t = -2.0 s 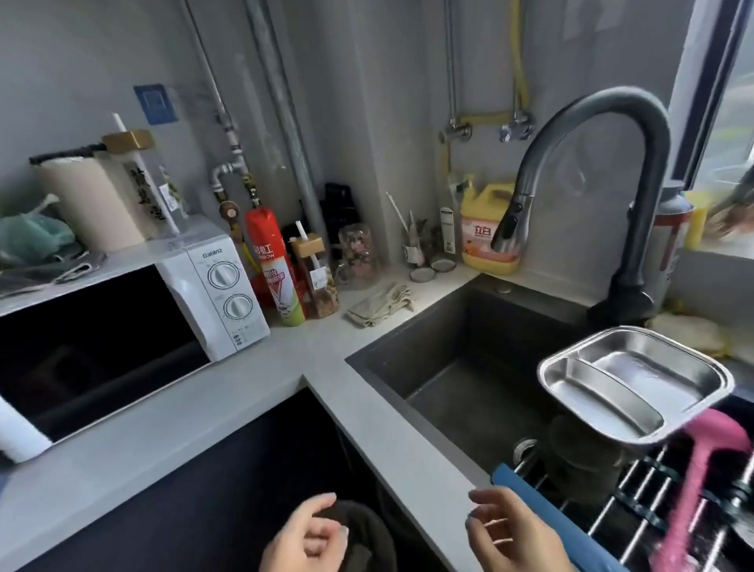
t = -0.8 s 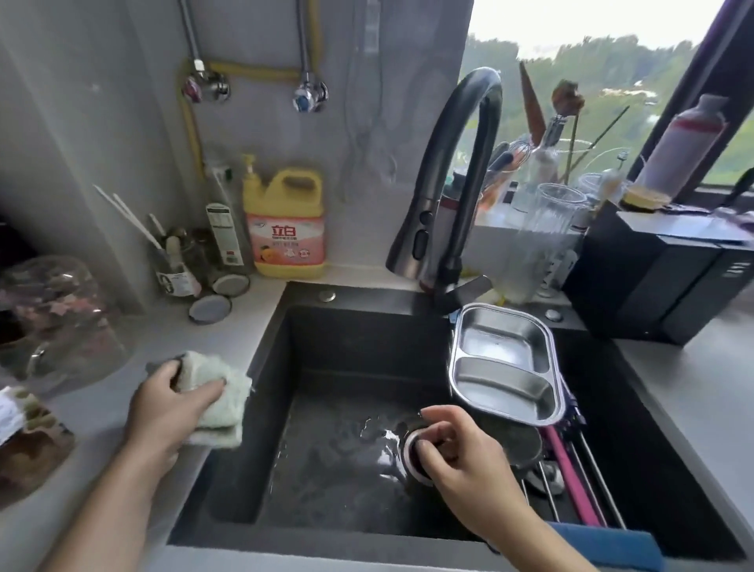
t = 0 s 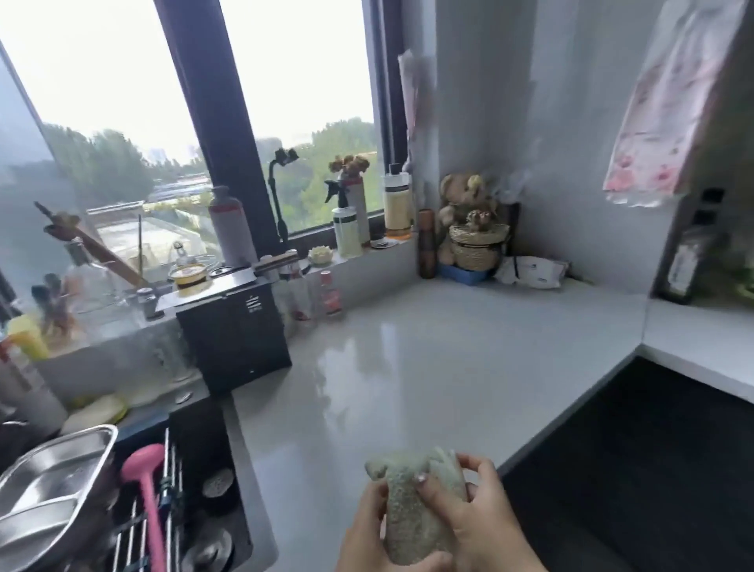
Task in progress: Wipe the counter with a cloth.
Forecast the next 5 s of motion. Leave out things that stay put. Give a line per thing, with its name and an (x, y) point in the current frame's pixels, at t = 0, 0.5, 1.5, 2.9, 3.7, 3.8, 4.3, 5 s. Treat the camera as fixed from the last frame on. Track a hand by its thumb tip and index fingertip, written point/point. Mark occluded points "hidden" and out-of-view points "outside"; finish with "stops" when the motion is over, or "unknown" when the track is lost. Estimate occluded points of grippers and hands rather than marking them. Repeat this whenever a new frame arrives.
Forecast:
green cloth: (412, 505) (535, 383) (556, 292) (459, 291) (380, 305) (360, 319) (365, 314) (345, 325)
left hand: outside/(423, 489) (513, 388)/(499, 373) (517, 313)/(500, 324) (428, 343)/(403, 350) (379, 351)/(351, 365) (376, 351)/(349, 363) (370, 344)/(356, 368) (363, 337)/(351, 363)
right hand: (401, 494)/(440, 463) (527, 392)/(537, 370) (548, 337)/(544, 329) (447, 303)/(441, 292) (374, 321)/(366, 307) (353, 345)/(339, 330) (358, 338)/(347, 323) (344, 345)/(326, 348)

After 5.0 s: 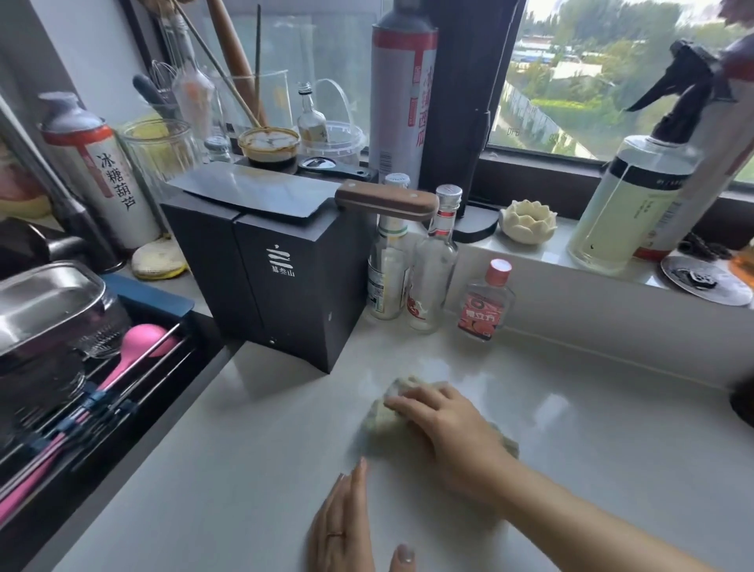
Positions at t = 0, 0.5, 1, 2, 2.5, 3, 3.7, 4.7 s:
green cloth: (418, 419) (409, 410) (434, 378) outside outside hidden (273, 546) (186, 415)
left hand: (410, 502)/(375, 487) (415, 486)/(387, 464) (412, 539)/(378, 464) (430, 556)/(386, 470) outside/(403, 525) outside outside outside
right hand: (411, 429)/(384, 401) (406, 424)/(384, 395) (419, 386)/(413, 345) outside outside unknown

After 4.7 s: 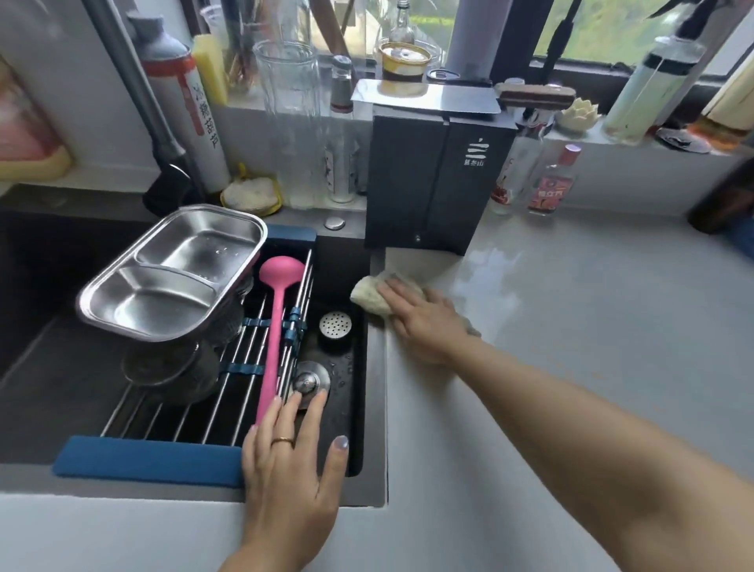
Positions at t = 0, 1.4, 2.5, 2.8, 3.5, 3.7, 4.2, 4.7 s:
green cloth: (395, 301) outside outside outside outside (591, 521) (306, 525) (385, 505)
left hand: (333, 441)/(319, 380) (479, 438)/(432, 381) (614, 489)/(570, 430) (639, 506)/(568, 435) (473, 530)/(434, 497) (319, 533)/(287, 496) (234, 528)/(240, 474) (249, 537)/(245, 472)
right hand: (389, 311)/(378, 279) (732, 411)/(730, 376) outside outside (746, 546)/(720, 485) (559, 553)/(548, 493) outside/(267, 495) (398, 545)/(370, 473)

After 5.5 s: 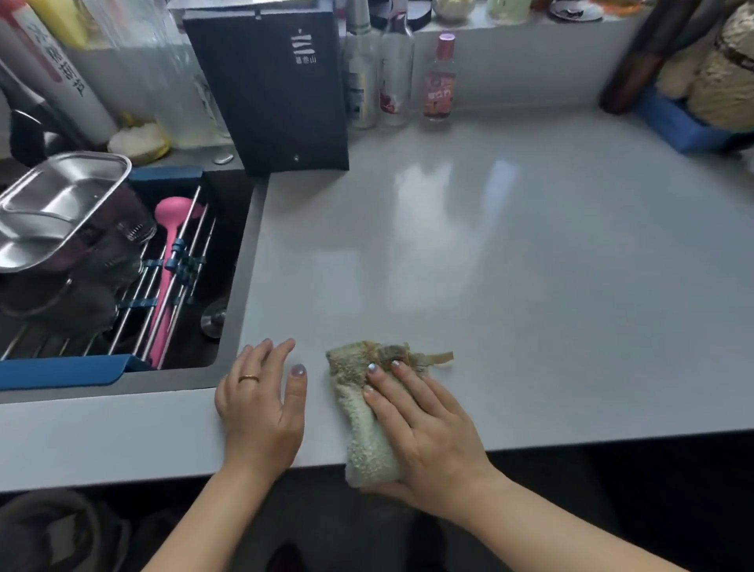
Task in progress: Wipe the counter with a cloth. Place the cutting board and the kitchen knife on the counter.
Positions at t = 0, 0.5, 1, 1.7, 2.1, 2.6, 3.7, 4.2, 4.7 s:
green cloth: (371, 407) (643, 384) outside (412, 378) (461, 272) (592, 233) outside stops
left hand: (297, 368)/(291, 341) (469, 362)/(442, 335) (520, 369)/(471, 326) (384, 334)/(357, 297) (359, 312)/(346, 279) (556, 248)/(531, 221) outside/(752, 303) unknown
right hand: (355, 498)/(375, 402) (621, 466)/(637, 375) outside (428, 411)/(408, 422) (451, 303)/(450, 248) (577, 240)/(576, 209) outside unknown

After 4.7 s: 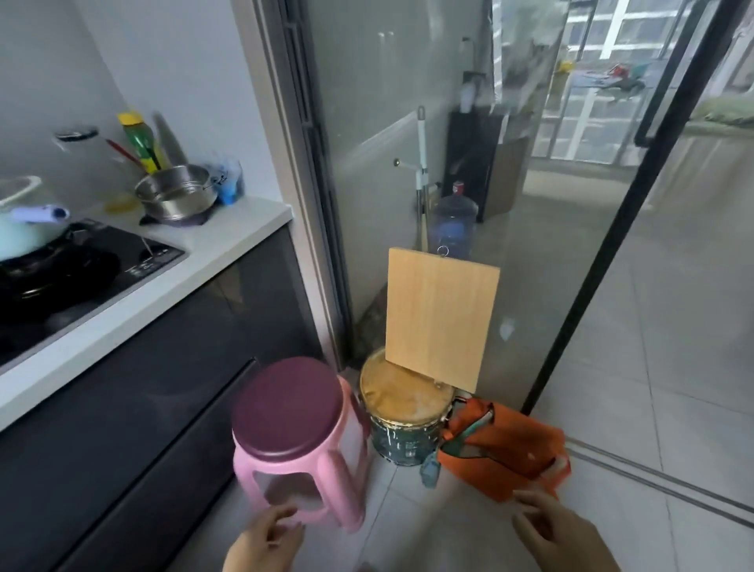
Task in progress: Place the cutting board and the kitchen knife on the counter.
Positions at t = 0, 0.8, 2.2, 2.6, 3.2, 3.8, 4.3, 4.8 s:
wooden cutting board: (438, 318) (439, 310) outside hidden hidden hidden hidden hidden
left hand: (299, 534)/(298, 507) (389, 333)/(383, 333) unknown
right hand: (504, 513)/(501, 491) (476, 269)/(481, 256) outside unknown

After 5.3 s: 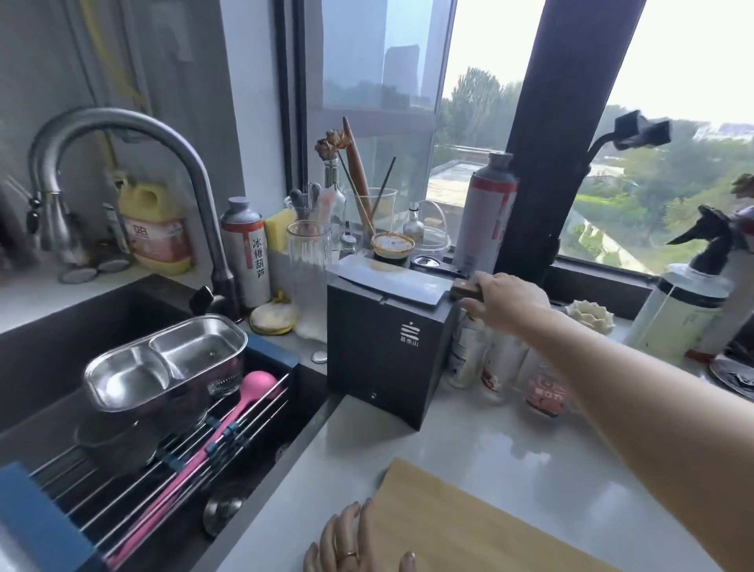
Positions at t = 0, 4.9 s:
left hand: (422, 561)/(385, 548) (18, 302)/(15, 285)
right hand: (458, 296)/(478, 288) outside

